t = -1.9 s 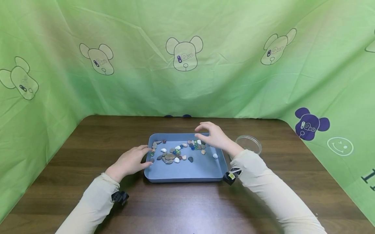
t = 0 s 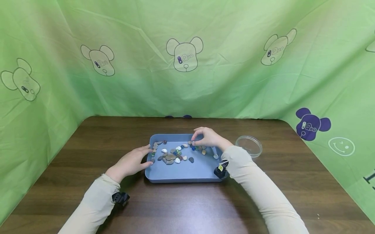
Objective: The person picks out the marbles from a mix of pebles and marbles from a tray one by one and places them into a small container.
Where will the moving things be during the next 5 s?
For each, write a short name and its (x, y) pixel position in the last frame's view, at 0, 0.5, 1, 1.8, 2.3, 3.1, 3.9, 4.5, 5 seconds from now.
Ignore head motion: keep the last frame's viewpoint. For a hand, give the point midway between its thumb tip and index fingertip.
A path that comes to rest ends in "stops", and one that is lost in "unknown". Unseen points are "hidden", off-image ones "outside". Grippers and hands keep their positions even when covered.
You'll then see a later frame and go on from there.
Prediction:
blue marble: (194, 149) (194, 149) (193, 148) (193, 145) (192, 140) (196, 136) (208, 134) (222, 135) (234, 136)
right hand: (203, 143) (203, 147) (203, 149) (203, 145) (203, 141) (206, 138) (219, 135) (232, 136) (244, 137)

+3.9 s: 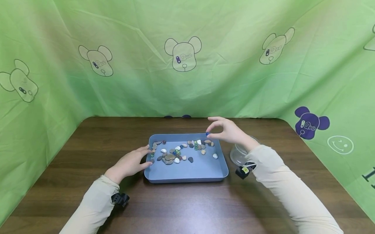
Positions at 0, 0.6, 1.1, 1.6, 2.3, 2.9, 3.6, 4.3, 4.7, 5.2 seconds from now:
blue marble: (207, 134) (222, 134) (233, 135) (241, 137) (244, 140) (244, 141) hidden hidden hidden hidden
right hand: (218, 135) (231, 135) (243, 136) (251, 138) (254, 140) (253, 142) (248, 133) (225, 125) (220, 124) (219, 129)

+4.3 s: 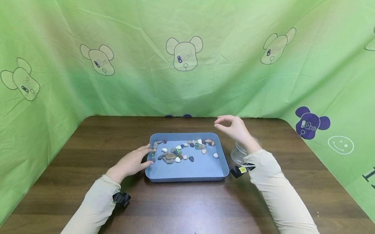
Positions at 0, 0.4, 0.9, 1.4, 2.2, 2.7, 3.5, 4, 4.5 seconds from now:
clear glass marble: hidden hidden hidden (206, 141) (206, 141) (207, 141) (206, 136) (207, 132) (208, 130)
right hand: (226, 124) (220, 124) (220, 128) (218, 137) (219, 143) (219, 145) (216, 137) (217, 133) (219, 131)

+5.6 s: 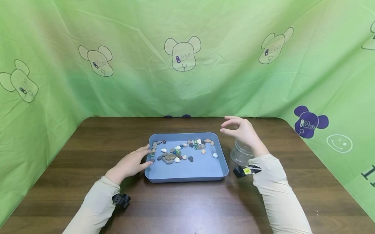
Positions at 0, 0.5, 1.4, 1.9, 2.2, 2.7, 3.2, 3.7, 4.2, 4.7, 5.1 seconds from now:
clear glass marble: (221, 128) (232, 130) (242, 136) (242, 138) (242, 139) hidden hidden hidden hidden hidden hidden
right hand: (231, 128) (242, 130) (252, 136) (253, 138) (253, 138) (252, 137) (242, 130) (226, 131) (217, 133) (212, 134) (209, 135)

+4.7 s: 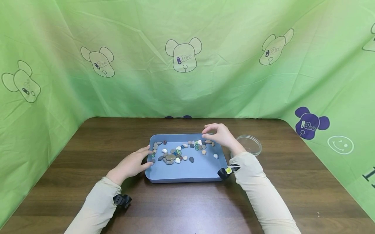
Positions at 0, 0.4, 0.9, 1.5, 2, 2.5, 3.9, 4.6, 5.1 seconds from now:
green glass marble: (197, 149) (197, 149) (197, 149) (197, 149) (197, 148) (197, 148) (197, 146) (197, 140) (198, 136)
right hand: (213, 135) (209, 136) (208, 138) (208, 145) (208, 148) (207, 148) (207, 146) (208, 140) (209, 137)

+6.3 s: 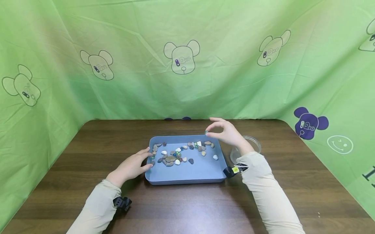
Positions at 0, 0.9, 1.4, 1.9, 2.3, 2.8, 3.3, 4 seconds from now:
green glass marble: (206, 132) (214, 131) (222, 131) (229, 132) (236, 134) (243, 136) (248, 138) hidden
right hand: (216, 133) (225, 131) (232, 131) (239, 133) (245, 135) (253, 136) (258, 138) (265, 140)

